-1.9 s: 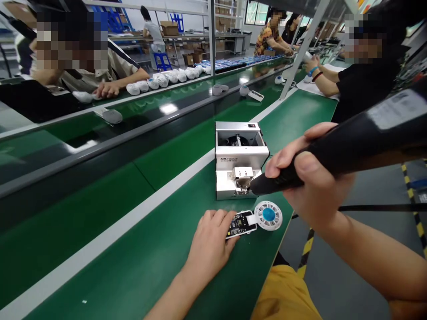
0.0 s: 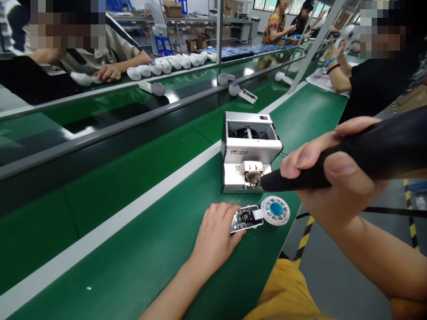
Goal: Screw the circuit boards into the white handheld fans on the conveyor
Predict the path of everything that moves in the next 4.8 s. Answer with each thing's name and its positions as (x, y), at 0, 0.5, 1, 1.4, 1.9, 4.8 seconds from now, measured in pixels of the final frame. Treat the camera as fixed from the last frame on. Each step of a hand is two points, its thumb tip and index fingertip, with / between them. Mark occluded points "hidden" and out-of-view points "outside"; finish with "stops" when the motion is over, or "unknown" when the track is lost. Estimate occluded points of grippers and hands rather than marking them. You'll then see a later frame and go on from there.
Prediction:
black electric screwdriver: (350, 156) (353, 181) (343, 210) (346, 197) (341, 167) hidden
white handheld fan with circuit board: (256, 215) (254, 218) (250, 220) (249, 219) (256, 216) (110, 215)
left hand: (239, 230)/(241, 211) (240, 229)/(241, 210) (241, 230)/(242, 210) (234, 235)/(236, 204) (235, 231)/(234, 212) (114, 216)/(121, 215)
right hand: (316, 158)/(340, 138) (306, 189)/(322, 169) (288, 226)/(298, 198) (307, 209)/(318, 178) (293, 174)/(311, 152) unknown

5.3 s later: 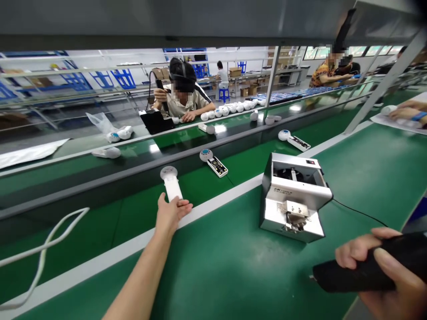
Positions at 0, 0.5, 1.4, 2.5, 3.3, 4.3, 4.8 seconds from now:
black electric screwdriver: (377, 268) (367, 267) outside outside (354, 220) (406, 220) (376, 258)
white handheld fan with circuit board: (171, 184) (156, 190) (156, 190) hidden hidden hidden hidden
white handheld fan with circuit board: (213, 163) (204, 163) (284, 260) (289, 250) (282, 253) (286, 251) (279, 252)
left hand: (180, 197)/(167, 195) (215, 167)/(202, 163) (250, 267)/(262, 245) (263, 264)/(269, 243) (267, 268)/(270, 244) (265, 265)/(269, 243) (269, 268)/(270, 244)
right hand: (376, 247)/(380, 236) (346, 256)/(356, 240) (393, 240)/(407, 229) (346, 196)/(367, 193) (303, 221)/(317, 210) (337, 210)/(358, 201) (318, 253)/(323, 233)

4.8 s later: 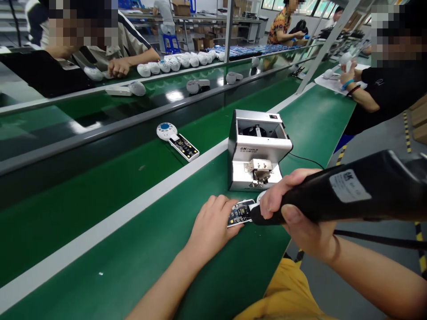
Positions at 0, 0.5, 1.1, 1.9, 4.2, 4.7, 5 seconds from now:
black electric screwdriver: (337, 194) (341, 182) (347, 165) (318, 154) hidden hidden hidden
white handheld fan with circuit board: (247, 212) (247, 211) (261, 209) (258, 211) (46, 172) hidden hidden
left hand: (238, 224)/(238, 204) (228, 228)/(228, 204) (241, 225)/(240, 205) (243, 224)/(241, 205) (121, 180)/(125, 180) (188, 186)/(191, 180) (218, 194)/(224, 192)

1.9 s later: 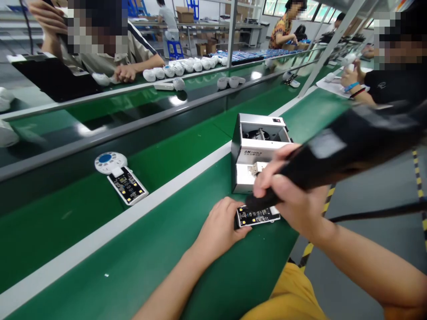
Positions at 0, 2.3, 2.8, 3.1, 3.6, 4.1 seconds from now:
black electric screwdriver: (324, 158) hidden hidden hidden (281, 172) (279, 174)
white handheld fan with circuit board: (264, 213) (62, 173) hidden hidden hidden hidden
left hand: (246, 227)/(244, 207) (127, 182)/(130, 181) (192, 188)/(195, 181) (221, 196)/(227, 194) (223, 199)/(229, 197) (225, 198)/(230, 195)

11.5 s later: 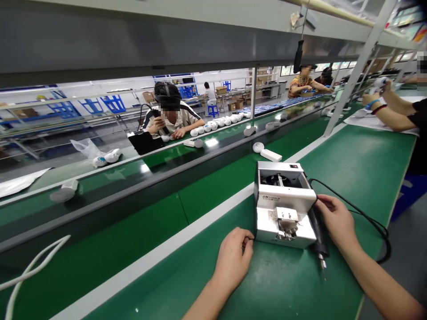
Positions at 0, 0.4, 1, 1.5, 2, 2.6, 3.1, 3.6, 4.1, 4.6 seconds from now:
black electric screwdriver: (317, 228) (317, 228) (317, 228) (317, 228) (317, 228) (324, 225) (396, 263) (382, 243) (382, 241) (392, 250)
white handheld fan with circuit board: (267, 153) (267, 153) (257, 154) (306, 130) (234, 266) (263, 299) (279, 273) (276, 273) stops
left hand: (248, 242)/(253, 241) (247, 240)/(252, 243) (247, 241)/(253, 244) (242, 222)/(240, 210) (230, 280)/(223, 246) outside/(252, 280) (281, 301)/(267, 256) (264, 294)/(263, 259) (262, 293)/(262, 260) (261, 291)/(262, 259)
right hand: (315, 198)/(317, 195) (290, 164)/(291, 163) (269, 153)/(270, 151) (325, 159)/(308, 159) (332, 220)/(330, 218) (317, 211)/(318, 214) (343, 263)/(346, 227) (346, 248)/(346, 219) (350, 248)/(343, 220) (360, 255)/(348, 222)

